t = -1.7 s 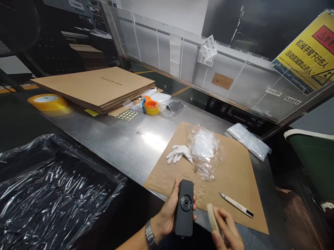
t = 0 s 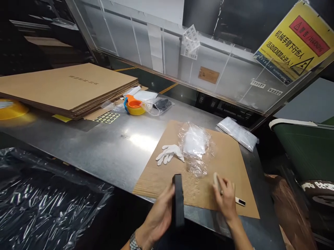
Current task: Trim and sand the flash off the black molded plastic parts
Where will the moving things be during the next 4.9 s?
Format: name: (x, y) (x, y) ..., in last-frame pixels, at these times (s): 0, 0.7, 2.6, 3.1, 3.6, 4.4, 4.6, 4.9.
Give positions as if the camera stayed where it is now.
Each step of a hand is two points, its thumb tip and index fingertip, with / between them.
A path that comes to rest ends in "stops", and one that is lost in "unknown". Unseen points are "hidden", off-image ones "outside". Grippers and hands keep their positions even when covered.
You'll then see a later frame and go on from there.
black molded plastic part: (178, 203) (187, 222) (166, 199) (160, 196) (158, 197) (150, 198) (147, 198) (144, 201)
beige sanding block: (217, 183) (222, 177) stops
utility knife: (237, 200) (237, 200) (186, 233) hidden hidden (174, 233) (171, 234) (168, 237)
left hand: (178, 185)/(181, 187) (192, 220)/(197, 205) (157, 182)/(172, 181) (146, 184)/(155, 172) (144, 188)/(151, 173) (129, 198)/(137, 176) (124, 201)/(133, 178) (119, 210)/(127, 183)
right hand: (216, 186)/(216, 175) (199, 212)/(194, 208) (187, 234)/outside unknown

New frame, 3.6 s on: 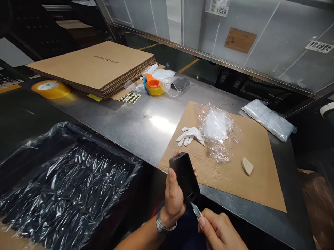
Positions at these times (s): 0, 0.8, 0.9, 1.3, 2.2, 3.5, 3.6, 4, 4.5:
black molded plastic part: (185, 177) (178, 178) (175, 178) (173, 180) (186, 179) (188, 181) (189, 181) (192, 183) (194, 183)
utility knife: hidden (204, 215) (202, 216) (198, 216) (211, 207) (216, 210) (217, 210) (218, 211) (214, 210)
left hand: (171, 167)/(176, 153) (158, 175)/(163, 155) (155, 177)/(160, 157) (151, 185)/(156, 161) (176, 163)/(186, 160) (177, 166)/(182, 156) (178, 165)/(182, 156) (184, 164)/(188, 158) (187, 168)/(190, 159)

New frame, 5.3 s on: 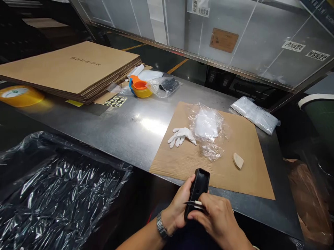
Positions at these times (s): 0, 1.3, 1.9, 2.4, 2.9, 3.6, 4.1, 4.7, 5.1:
black molded plastic part: (197, 194) (196, 194) (199, 207) (201, 183) (202, 203) stops
utility knife: (200, 205) (215, 198) (230, 182) (223, 213) (214, 196) stops
left hand: (195, 175)/(206, 189) (192, 173)/(200, 174) (203, 184)/(213, 198) (187, 170)/(194, 165) (199, 194)/(195, 183) stops
right hand: (188, 215)/(201, 214) (200, 209)/(203, 193) (215, 184)/(212, 189) (212, 200)/(212, 192) (214, 200)/(206, 190) (213, 201)/(208, 190) stops

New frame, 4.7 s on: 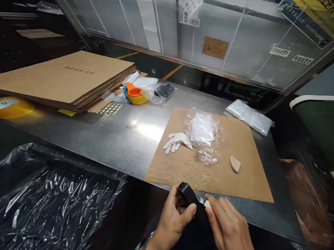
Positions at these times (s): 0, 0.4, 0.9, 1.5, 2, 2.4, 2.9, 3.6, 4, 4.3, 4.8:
black molded plastic part: (197, 210) (198, 210) (198, 211) (198, 210) (195, 207) (201, 214) (199, 215) (196, 197) (195, 186) (200, 185) (202, 190)
utility knife: (208, 205) (208, 204) (209, 200) (206, 201) (205, 196) (210, 194) (202, 189) (222, 178) (225, 176) stops
left hand: (196, 204)/(191, 192) (195, 203)/(191, 192) (196, 203)/(192, 194) (197, 204)/(192, 192) (198, 207)/(192, 190) (198, 205)/(194, 195) (197, 208)/(196, 196) (190, 195)/(181, 179) (186, 182)/(185, 178) (186, 185)/(191, 183) (183, 205)/(187, 186)
right hand: (209, 210)/(205, 197) (208, 209)/(205, 196) (210, 204)/(205, 192) (207, 206)/(203, 192) (207, 202)/(202, 191) (206, 195)/(202, 200) (195, 187)/(196, 198) (220, 178)/(218, 175) (217, 188)/(213, 176) (212, 179)/(210, 173) (214, 178)/(210, 174)

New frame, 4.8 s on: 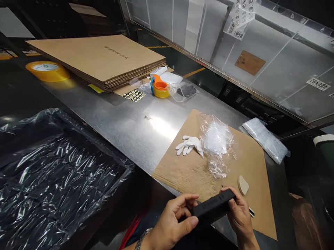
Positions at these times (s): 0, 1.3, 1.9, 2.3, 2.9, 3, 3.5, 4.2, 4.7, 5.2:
black molded plastic part: (213, 207) (212, 218) (204, 197) (204, 188) (204, 183) stops
small clear plastic bag: hidden hidden hidden hidden hidden hidden (220, 142) (226, 144) (228, 150) (219, 162)
left hand: (196, 220)/(199, 199) (200, 242)/(201, 218) (196, 203)/(192, 197) (198, 195)/(196, 184) (204, 174)/(204, 170) (209, 167)/(210, 164) (220, 157)/(222, 156) (230, 147)/(230, 149) (230, 153)/(224, 152) (212, 164)/(210, 167)
right hand: (228, 199)/(221, 191) (228, 203)/(221, 195) (212, 179)/(210, 177) (223, 158)/(220, 161) (219, 147)/(218, 145) (221, 147)/(219, 145) (232, 146)/(229, 145) (241, 155)/(233, 154) (235, 159)/(232, 159) (227, 169)/(223, 169)

